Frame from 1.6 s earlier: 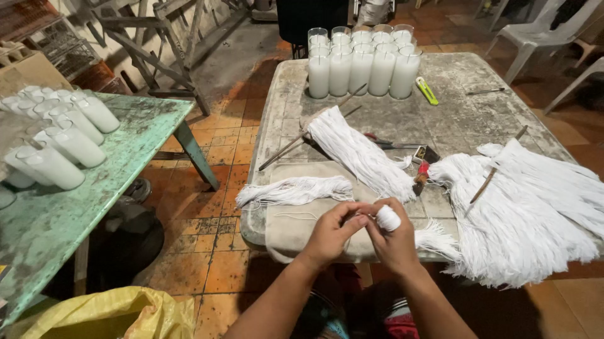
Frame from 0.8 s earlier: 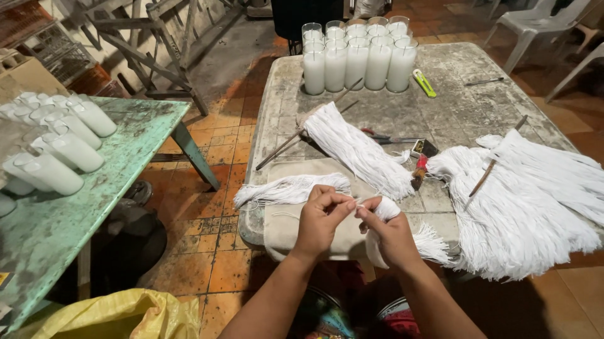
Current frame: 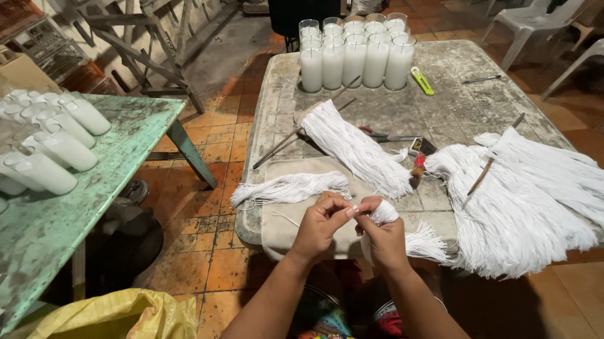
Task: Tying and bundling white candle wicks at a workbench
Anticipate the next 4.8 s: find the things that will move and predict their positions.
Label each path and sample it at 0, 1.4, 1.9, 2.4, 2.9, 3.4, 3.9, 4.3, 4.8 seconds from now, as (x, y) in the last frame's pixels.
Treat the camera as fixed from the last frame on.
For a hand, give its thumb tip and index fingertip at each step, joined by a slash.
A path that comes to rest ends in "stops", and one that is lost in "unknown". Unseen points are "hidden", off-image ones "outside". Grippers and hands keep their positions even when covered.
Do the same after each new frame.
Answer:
bundle of knotted white wicks: (385, 214) (412, 219) (433, 211) (411, 213) (409, 214) (414, 199) (439, 179) (400, 212) (416, 237)
left hand: (353, 211)/(354, 209) (370, 231)/(375, 225) (335, 182)/(334, 181) (337, 184)/(336, 183) (336, 182)/(334, 183) (327, 174)/(329, 171) (354, 185)/(360, 174) (355, 204)/(357, 208) (271, 217)/(267, 218)
right hand: (355, 212)/(358, 210) (423, 192)/(432, 168) (373, 160)/(373, 159) (346, 182)/(342, 176) (342, 184)/(343, 181) (424, 155)/(422, 155) (409, 190)/(412, 183) (385, 204)/(381, 205) (431, 198)/(433, 199)

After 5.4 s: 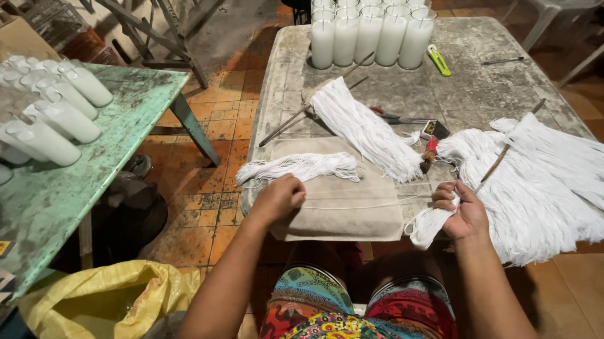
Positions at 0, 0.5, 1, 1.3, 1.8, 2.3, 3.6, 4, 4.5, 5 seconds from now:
bundle of knotted white wicks: (429, 223) (429, 223) (443, 225) (417, 207) (408, 210) (400, 206) (387, 221) (505, 200) (446, 213) (482, 174)
left hand: (304, 200)/(302, 197) (285, 209)/(284, 207) (286, 201)/(282, 200) (335, 193)/(347, 185) (369, 209)/(366, 210) (367, 197)/(366, 195) (385, 203)/(386, 198) (339, 176)/(341, 174) (332, 166)/(334, 160) (331, 170)/(333, 164)
right hand: (455, 181)/(453, 181) (454, 182)/(450, 182) (471, 182)/(470, 185) (389, 205)/(392, 202) (374, 208)/(377, 210) (375, 203)/(377, 206) (360, 250)/(359, 233) (585, 160)/outside (365, 169)/(367, 161) (505, 119)/(499, 116)

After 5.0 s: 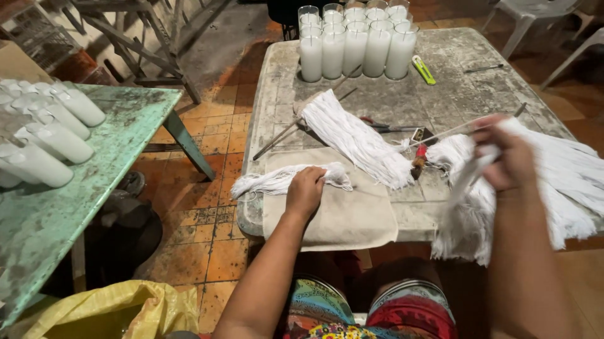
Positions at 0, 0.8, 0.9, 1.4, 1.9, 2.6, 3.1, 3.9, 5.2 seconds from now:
bundle of knotted white wicks: (469, 177) (434, 238) (437, 240) (443, 236) (445, 239) (447, 236) (453, 231) (402, 211) (407, 210)
left hand: (323, 178)/(326, 172) (316, 200)/(312, 205) (295, 203)/(290, 208) (317, 214)/(315, 210) (310, 204)/(308, 201) (284, 210)/(281, 213) (280, 213)/(280, 213) (370, 215)/(370, 205) (369, 208)/(368, 203)
right hand: (487, 124)/(482, 121) (430, 188)/(429, 190) (430, 192)/(431, 194) (430, 193)/(432, 195) (442, 189)/(444, 198) (440, 187)/(444, 196) (456, 193)/(453, 193) (368, 211)/(372, 206) (372, 207)/(375, 204)

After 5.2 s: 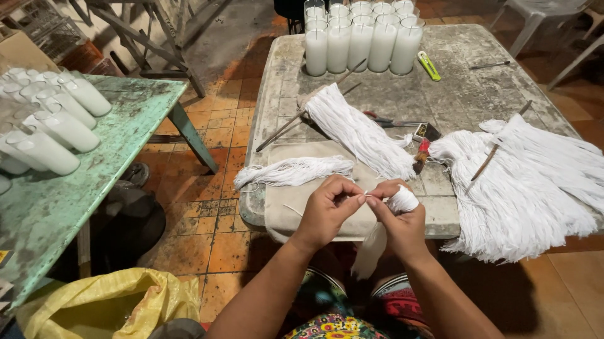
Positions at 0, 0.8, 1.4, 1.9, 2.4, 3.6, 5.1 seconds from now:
bundle of knotted white wicks: (401, 202) (440, 213) (423, 215) (418, 214) (459, 178) (463, 192) (464, 213)
left hand: (364, 199)/(363, 193) (354, 201)/(356, 195) (336, 171)/(336, 168) (336, 168)/(336, 164) (328, 162)/(332, 157) (281, 193)/(280, 192) (279, 199)/(275, 206)
right hand: (367, 198)/(370, 195) (507, 167)/(508, 153) (350, 167)/(345, 159) (341, 169)/(340, 164) (485, 129)/(487, 128) (441, 189)/(443, 193) (455, 170)/(470, 148)

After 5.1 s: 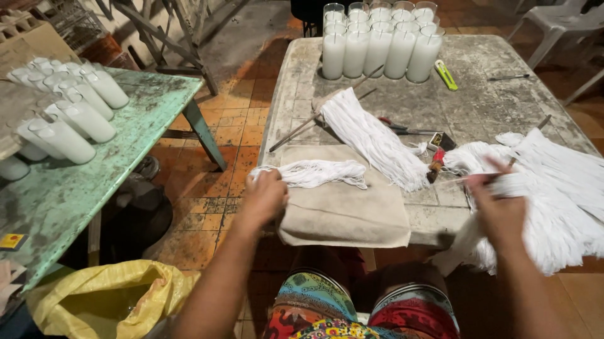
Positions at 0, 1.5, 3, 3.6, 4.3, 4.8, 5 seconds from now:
bundle of knotted white wicks: (475, 224) (404, 204) (426, 165) (437, 233) (394, 201) (524, 193) (486, 206)
left hand: (289, 199)/(284, 205) (374, 205)/(372, 202) (348, 172)/(349, 168) (351, 174)/(351, 169) (345, 169)/(347, 164) (343, 168)/(347, 163) (357, 164)/(360, 157)
right hand: (468, 181)/(484, 159) (379, 202)/(377, 203) (397, 159)/(400, 158) (362, 171)/(363, 173) (384, 168)/(383, 168) (597, 137)/outside (494, 160)/(493, 177)

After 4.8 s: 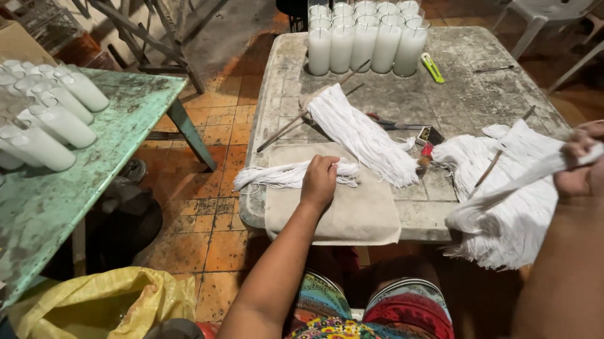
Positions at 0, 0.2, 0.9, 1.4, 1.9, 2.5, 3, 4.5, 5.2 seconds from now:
bundle of knotted white wicks: (514, 184) (478, 198) (431, 221) (433, 222) (433, 224) (453, 222) (402, 204) (409, 191) (391, 206)
left hand: (334, 166)/(338, 159) (348, 161)/(351, 154) (291, 196)/(287, 199) (292, 192)/(289, 191) (307, 209)/(304, 210) (290, 199)/(286, 198) (373, 199)/(376, 184) (370, 190)/(370, 188) (369, 187)/(371, 183)
right hand: (585, 126)/(592, 131) (485, 152)/(484, 169) (449, 182)/(455, 185) (451, 184)/(459, 188) (450, 185)/(458, 190) (474, 179)/(486, 177) (366, 198)/(374, 173) (374, 188)/(382, 182) (393, 191)/(382, 181)

